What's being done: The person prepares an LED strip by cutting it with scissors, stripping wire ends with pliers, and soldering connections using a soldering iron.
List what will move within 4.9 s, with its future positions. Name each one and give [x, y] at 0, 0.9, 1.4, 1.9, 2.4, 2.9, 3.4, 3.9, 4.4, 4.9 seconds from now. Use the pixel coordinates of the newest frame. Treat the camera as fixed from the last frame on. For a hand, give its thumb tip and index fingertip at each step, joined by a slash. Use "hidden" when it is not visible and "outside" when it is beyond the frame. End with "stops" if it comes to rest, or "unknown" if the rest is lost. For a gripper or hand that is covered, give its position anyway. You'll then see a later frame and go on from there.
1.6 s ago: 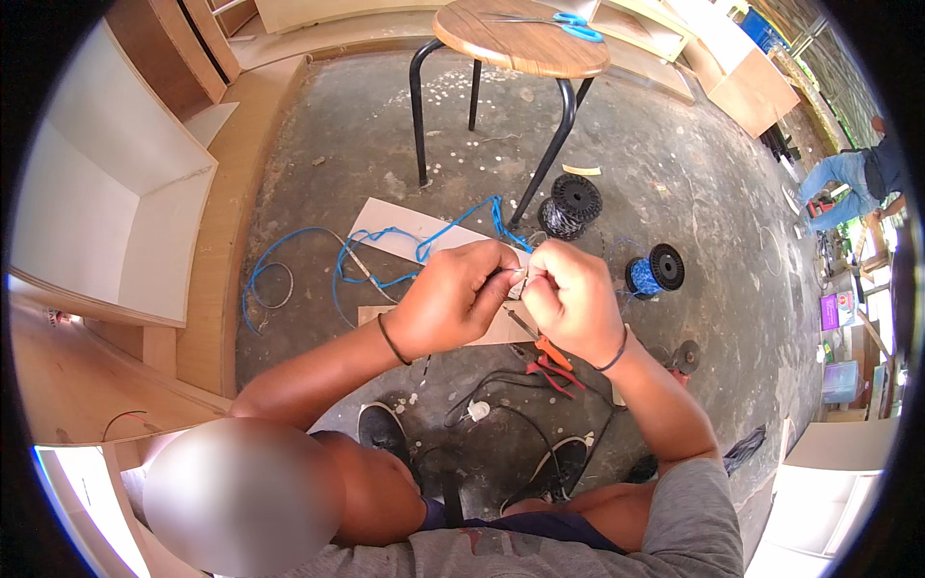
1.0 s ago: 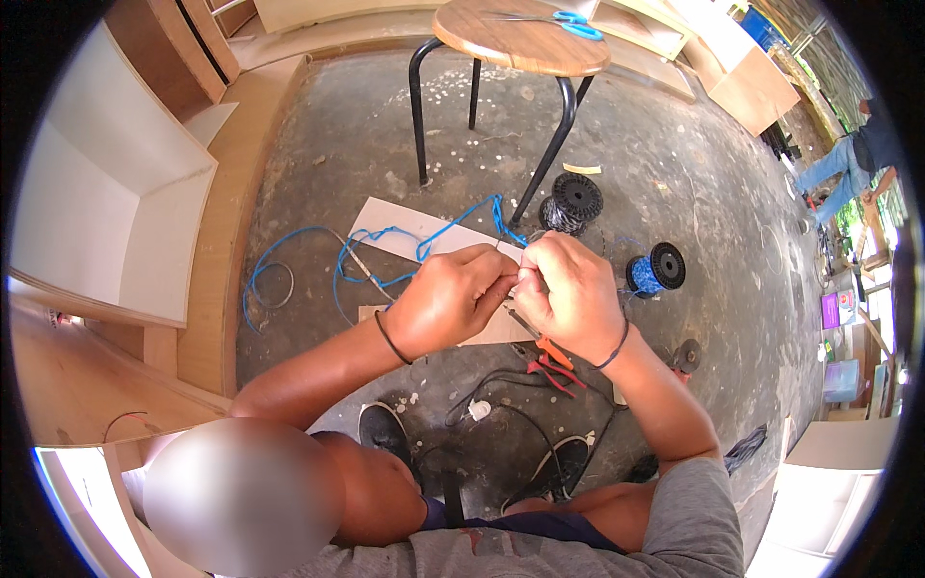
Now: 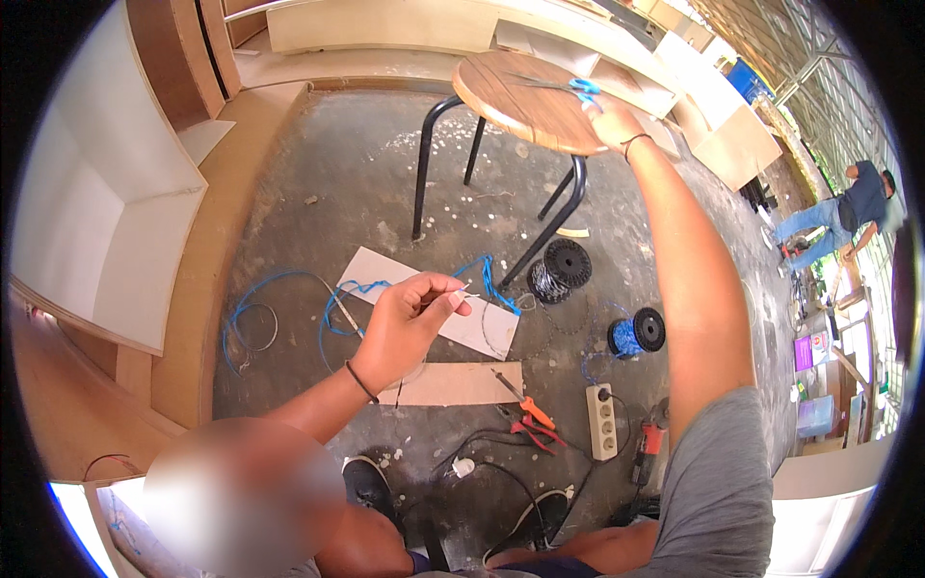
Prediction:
blue-handled scissors: [569, 88] [608, 113] [482, 331] [485, 328] [475, 328] [474, 326] stops
short blue and black-white wire pair: [462, 296] [443, 269] [432, 265] [441, 271] [431, 279] [437, 280] [437, 281] [434, 281] [435, 277] [435, 285]
left hand: [456, 295]/[464, 290] [438, 274]/[440, 276] [432, 267]/[431, 264] [440, 276]/[432, 271] [443, 279]/[435, 274] [444, 288]/[438, 280] [443, 287]/[438, 282] [445, 284]/[436, 280] [443, 282]/[439, 280] [446, 288]/[443, 283]
right hand: [581, 107]/[585, 98] [625, 110]/[607, 124] [485, 393]/[474, 326] [474, 379]/[476, 325] [466, 379]/[469, 320] [464, 375]/[468, 318] [463, 375]/[465, 322] [461, 370]/[468, 323] [470, 371]/[466, 318] [467, 376]/[463, 324]

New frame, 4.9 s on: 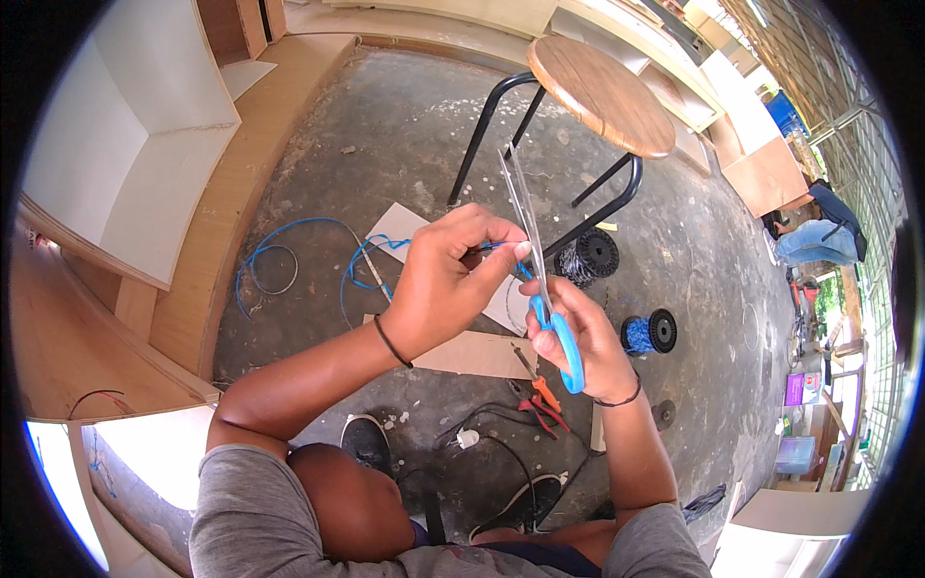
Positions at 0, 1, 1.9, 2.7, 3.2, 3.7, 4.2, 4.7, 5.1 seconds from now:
blue-handled scissors: [543, 286] [544, 290] [635, 194] [648, 127] hidden hidden hidden hidden hidden
short blue and black-white wire pair: [506, 246] [507, 243] [509, 243] [539, 276] [564, 310] [461, 376] [509, 376] [520, 386] [521, 390]
left hand: [517, 251]/[514, 246] [510, 249]/[512, 246] [511, 251]/[512, 242] [537, 269]/[539, 272] [553, 313]/[552, 310] [464, 376]/[462, 373] [512, 381]/[508, 376] [524, 386]/[521, 383] [525, 391]/[524, 385]
right hand: [522, 341]/[522, 290] [518, 348]/[523, 301] [598, 220]/[609, 201] [559, 289]/[558, 277] [577, 314]/[569, 319] [531, 390]/[533, 385] [535, 384]/[535, 383] [533, 386]/[533, 387] [538, 386]/[539, 392]

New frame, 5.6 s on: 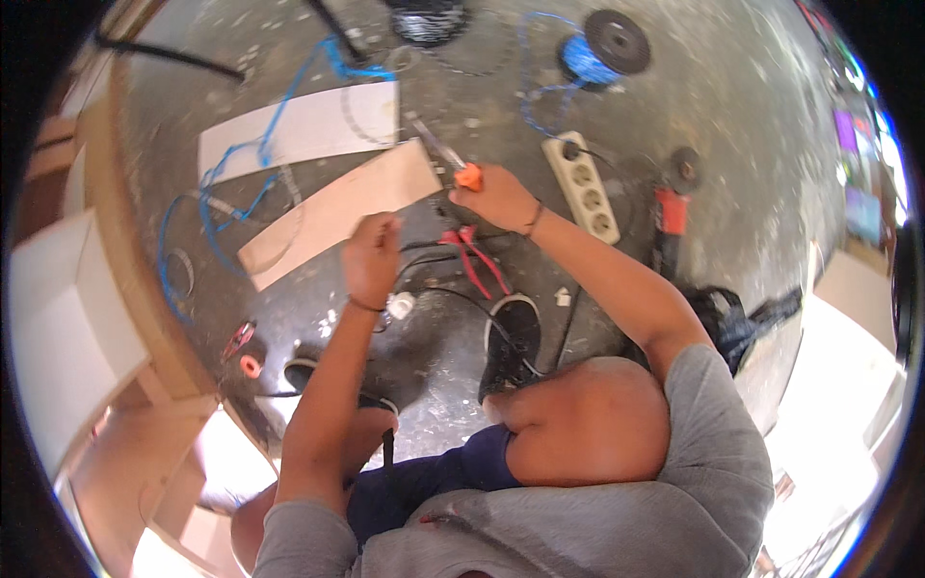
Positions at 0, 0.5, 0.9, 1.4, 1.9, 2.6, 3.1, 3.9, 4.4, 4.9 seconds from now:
orange-handled soldering iron: [467, 175] [602, 135] [535, 213] [657, 142] [719, 104] [567, 206] [561, 177] [555, 177] [553, 180] [545, 184]
short blue and black-white wire pair: [392, 231] [350, 237] [368, 229] [383, 276] [375, 260] [366, 254] [369, 246] [362, 257] stops
left hand: [397, 222]/[393, 219] [356, 214]/[358, 204] [373, 211]/[367, 200] [450, 299]/[445, 264] [440, 262]/[434, 252] [363, 212]/[364, 200] [358, 247]/[347, 232] [275, 219]/[267, 216] [287, 189]/[281, 184] [286, 178]/[282, 175]
right hand: [453, 195]/[464, 188] [568, 141]/[568, 152] [516, 222]/[523, 215] [632, 124]/[630, 137] [698, 97]/[682, 87] [571, 228]/[575, 207] [557, 193]/[559, 180] [543, 190]/[551, 179] [544, 195]/[547, 182] [537, 203]/[543, 192]

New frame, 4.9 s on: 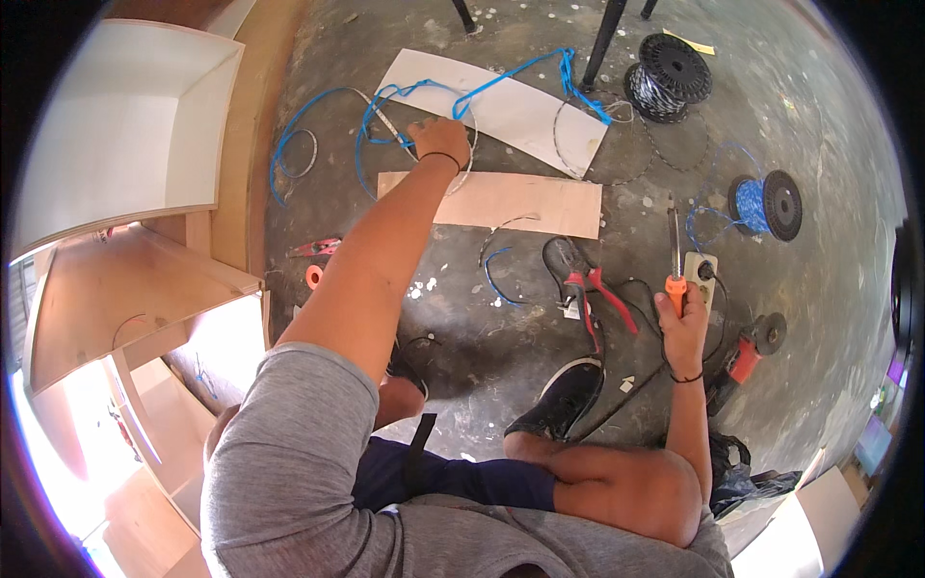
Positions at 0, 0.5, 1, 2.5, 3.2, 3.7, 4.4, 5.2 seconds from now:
orange-handled soldering iron: [676, 285] [671, 284] [672, 288] [626, 280] [610, 278] [607, 276] [597, 277] [595, 276]
left hand: [455, 141]/[450, 136] [437, 157]/[432, 149] [442, 152]/[435, 149] [518, 246]/[517, 254] [536, 253]/[517, 249] [530, 247]/[523, 252] stops
right hand: [661, 295]/[668, 288] [656, 296]/[665, 289] [659, 296]/[665, 287] [623, 293]/[633, 273] [612, 289]/[617, 267] [610, 290]/[614, 265] [601, 291]/[602, 263] [599, 289]/[599, 262]

